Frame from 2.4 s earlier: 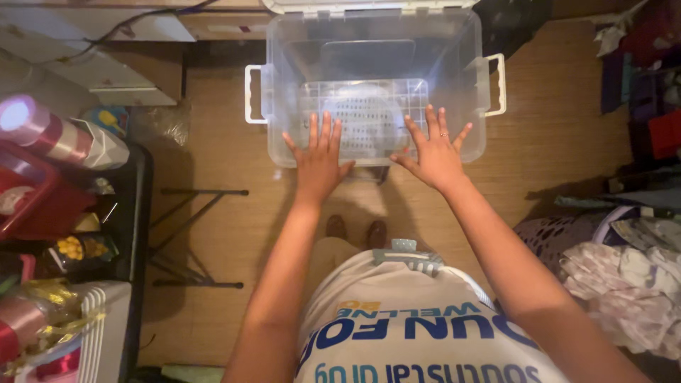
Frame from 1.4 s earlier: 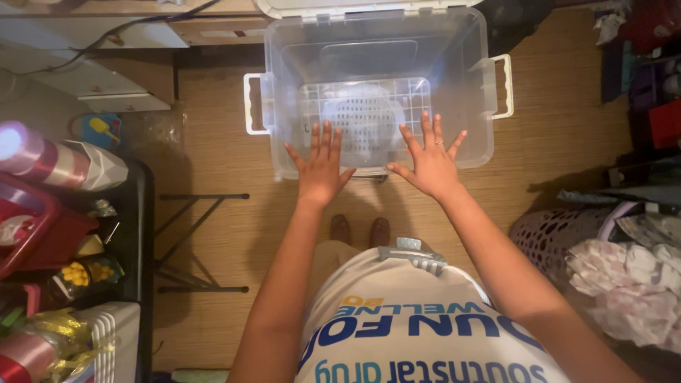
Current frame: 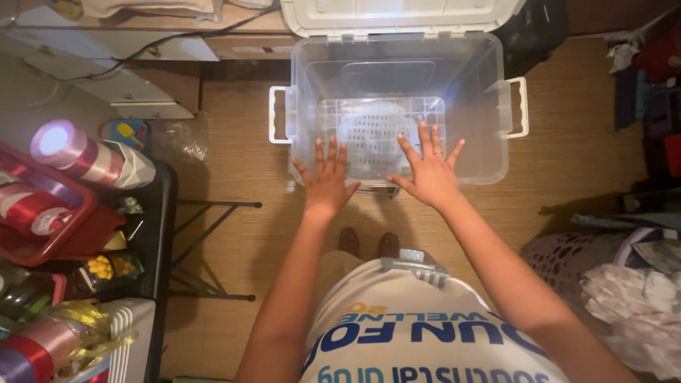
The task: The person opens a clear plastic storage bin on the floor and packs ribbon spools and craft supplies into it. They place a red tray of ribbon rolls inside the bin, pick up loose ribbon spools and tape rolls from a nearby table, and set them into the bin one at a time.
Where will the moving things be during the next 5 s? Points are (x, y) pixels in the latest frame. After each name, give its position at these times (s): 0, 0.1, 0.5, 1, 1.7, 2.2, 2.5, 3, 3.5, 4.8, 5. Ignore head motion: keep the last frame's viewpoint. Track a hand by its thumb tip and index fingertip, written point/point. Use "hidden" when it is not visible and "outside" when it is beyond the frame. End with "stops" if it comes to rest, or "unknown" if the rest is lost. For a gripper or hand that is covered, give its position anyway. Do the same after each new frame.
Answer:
red plastic tray: (48, 213) (48, 213) (48, 213) (48, 213) (48, 213) (48, 213) (48, 213) (48, 213) (57, 197) (123, 135) (220, 97)
left hand: (359, 185)/(343, 144) (355, 186)/(339, 147) (324, 174)/(297, 135) (206, 219)/(147, 201) (265, 186)/(227, 157) (364, 163)/(350, 124) (369, 162)/(357, 120) (217, 183)/(159, 159) (39, 254)/outside (45, 241)/(14, 236) (141, 189)/(127, 178)
right hand: (387, 179)/(400, 136) (382, 180)/(395, 136) (339, 166)/(345, 121) (216, 216)/(200, 170) (275, 188)/(265, 142) (402, 165)/(421, 125) (404, 161)/(422, 121) (245, 170)/(232, 119) (87, 214)/(85, 188) (68, 120)/(67, 104) (213, 77)/(213, 64)

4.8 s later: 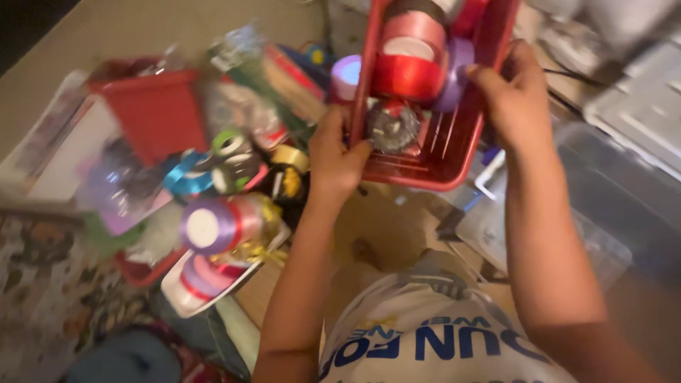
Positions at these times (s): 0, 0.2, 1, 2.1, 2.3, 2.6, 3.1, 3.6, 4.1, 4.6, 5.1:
red plastic tray: (431, 85) (529, 110) (534, 178) (548, 193) (559, 194) (591, 214) (642, 233) (575, 207) (578, 208) (589, 205) (590, 202)
crinkled silver ribbon spool: (393, 126) (393, 126) (393, 126) (511, 149) (525, 152) (555, 166) (610, 188) (565, 213) (525, 242) (515, 251) (515, 251)
silver ribbon spool with white sides: (607, 226) (607, 226) (607, 226) (607, 226) (607, 226) (607, 226) (607, 226) (607, 226) (607, 226) (607, 226) (608, 211)
dark brown tape roll: (416, 11) (416, 11) (416, 11) (416, 11) (416, 11) (416, 11) (416, 11) (416, 11) (589, 211) (554, 193) (556, 191)
wide red ribbon spool: (408, 77) (408, 77) (408, 77) (408, 77) (408, 77) (408, 77) (408, 77) (408, 77) (408, 77) (551, 176) (554, 177)
pale pink ribbon spool: (414, 34) (414, 34) (414, 34) (414, 34) (414, 34) (414, 34) (414, 34) (414, 34) (414, 34) (544, 187) (546, 185)
left hand: (364, 142)/(355, 123) (420, 144)/(419, 127) (472, 151)/(469, 134) (530, 145)/(528, 127) (525, 172)/(524, 164) (560, 179)/(561, 175) (624, 200)/(637, 192) (579, 221)/(584, 206) (557, 230)/(547, 230) (541, 208)/(539, 203) (550, 208)/(549, 199)
right hand: (472, 66)/(483, 53) (580, 111)/(588, 98) (567, 214)/(564, 233) (609, 227)/(622, 229) (628, 233)/(643, 237) (665, 263)/outside outside (627, 231)/(644, 228) (582, 207)/(586, 218) (557, 191)/(565, 186) (589, 207)/(592, 205)

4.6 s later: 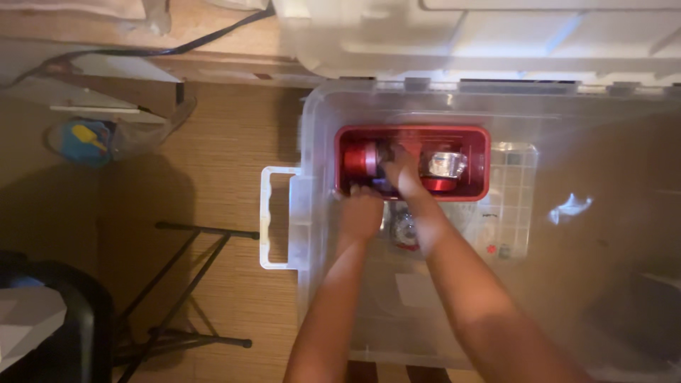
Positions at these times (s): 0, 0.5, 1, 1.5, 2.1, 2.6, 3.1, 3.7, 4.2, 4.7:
silver ribbon spool with white sides: (446, 165) (436, 148) (448, 152) (449, 152) (444, 161) (454, 154) stops
lavender ribbon spool: (383, 185) (383, 185) (405, 178) hidden hidden (401, 160) (395, 160) (407, 157) (408, 156) (384, 159)
narrow dark red ribbon spool: (439, 184) (439, 184) hidden hidden hidden (432, 161) (419, 151) (429, 151) (429, 150) hidden
left hand: (372, 203)/(368, 196) (376, 201)/(370, 188) (402, 179)/(395, 174) (409, 183)/(401, 176) (408, 181)/(403, 175) (405, 144)/(394, 156) (385, 168)/(384, 152) (397, 160)/(394, 154) (399, 153)/(391, 144) (379, 148)/(361, 147)
right hand: (382, 157)/(387, 145) (419, 155)/(422, 147) (424, 179)/(437, 146) (434, 172)/(442, 145) (443, 156)/(445, 138) (430, 161)/(431, 149) (397, 177)/(406, 138) (414, 175)/(412, 145) (413, 176)/(416, 144) (383, 171)/(402, 141)

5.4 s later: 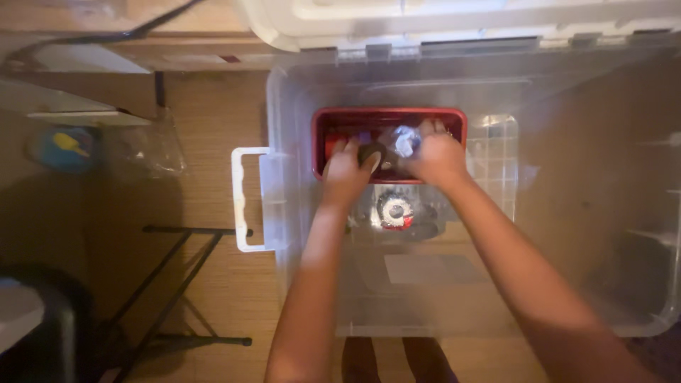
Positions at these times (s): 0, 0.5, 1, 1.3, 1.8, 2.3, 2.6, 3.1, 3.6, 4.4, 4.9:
silver ribbon spool with white sides: (409, 141) (431, 207) (415, 209) stops
dark brown tape roll: (371, 160) (359, 203) (288, 248) (105, 367) outside (27, 382) stops
lavender ribbon spool: (364, 138) (364, 138) (364, 138) (364, 138) (364, 138) (364, 138) (364, 138) (364, 138) (364, 138) (398, 144) (422, 148)
narrow dark red ribbon spool: hidden (372, 149) (372, 149) (372, 149) (372, 149) (372, 149) (372, 149) (372, 149) (372, 149) (409, 147) (434, 146)
light pink ribbon spool: hidden hidden outside outside outside outside outside outside (392, 164) (426, 148) (477, 139)
left hand: (372, 156)/(359, 140) (356, 199)/(355, 183) (293, 236)/(276, 218) (118, 346)/(107, 326) (84, 382)/(88, 370) (95, 357)/(86, 365) outside outside (353, 190)/(354, 174) (385, 159)/(366, 144) (445, 159)/(417, 151)
right hand: (399, 162)/(422, 135) (421, 214)/(421, 204) (335, 226)/(327, 212) (126, 371)/(129, 324) (106, 378)/(104, 353) (95, 351)/(94, 334) outside outside (391, 162)/(400, 161) (421, 148)/(437, 153) (476, 137)/(484, 140)

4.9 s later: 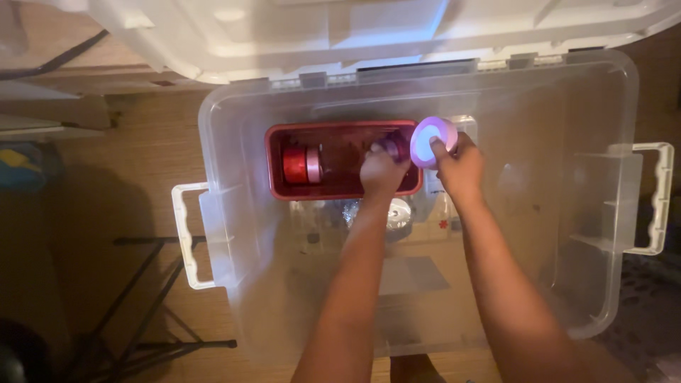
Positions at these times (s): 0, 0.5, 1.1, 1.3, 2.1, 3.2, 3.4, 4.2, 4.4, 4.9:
lavender ribbon spool: (387, 148) (388, 152) (388, 157) (390, 157) (325, 191) stops
narrow dark red ribbon spool: (399, 146) (387, 153) stops
light pink ribbon spool: (433, 143) (372, 153) (376, 161) (378, 160) (353, 166) stops
crimson ribbon spool: outside outside outside outside outside outside (210, 192) (365, 172) (361, 166) (352, 166)
left hand: (409, 159)/(381, 153) (355, 154)/(353, 143) (369, 158)/(369, 153) (369, 153)/(369, 160) outside outside (199, 187)/(203, 170) (358, 149)/(361, 139) (355, 149)/(357, 144) (342, 160)/(341, 158)
right hand: (434, 140)/(443, 141) (360, 152)/(368, 142) (400, 164)/(391, 146) (404, 169)/(398, 149) (21, 347)/(5, 333) outside (245, 185)/(236, 159) (371, 157)/(364, 148) (377, 151)/(368, 145) (341, 157)/(338, 151)

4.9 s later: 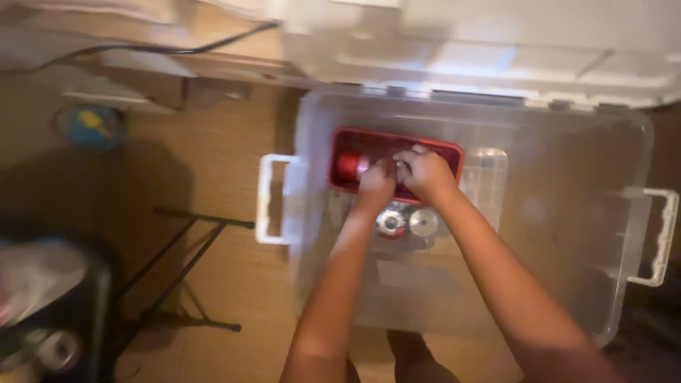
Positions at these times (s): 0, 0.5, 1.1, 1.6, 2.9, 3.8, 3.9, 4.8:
cream ribbon spool: outside outside outside outside (402, 177) (347, 195) stops
left hand: (394, 169)/(392, 168) (120, 226)/(85, 213) outside (7, 235)/outside (394, 156)/(388, 164) (192, 204)/(183, 193) (135, 227)/(117, 219) (57, 243)/outside
right hand: (402, 164)/(398, 159) (146, 218)/(134, 201) (7, 256)/(28, 237) (38, 213)/(31, 175) (415, 170)/(413, 165) (207, 198)/(198, 185) (168, 213)/(162, 199) (85, 211)/(76, 181)

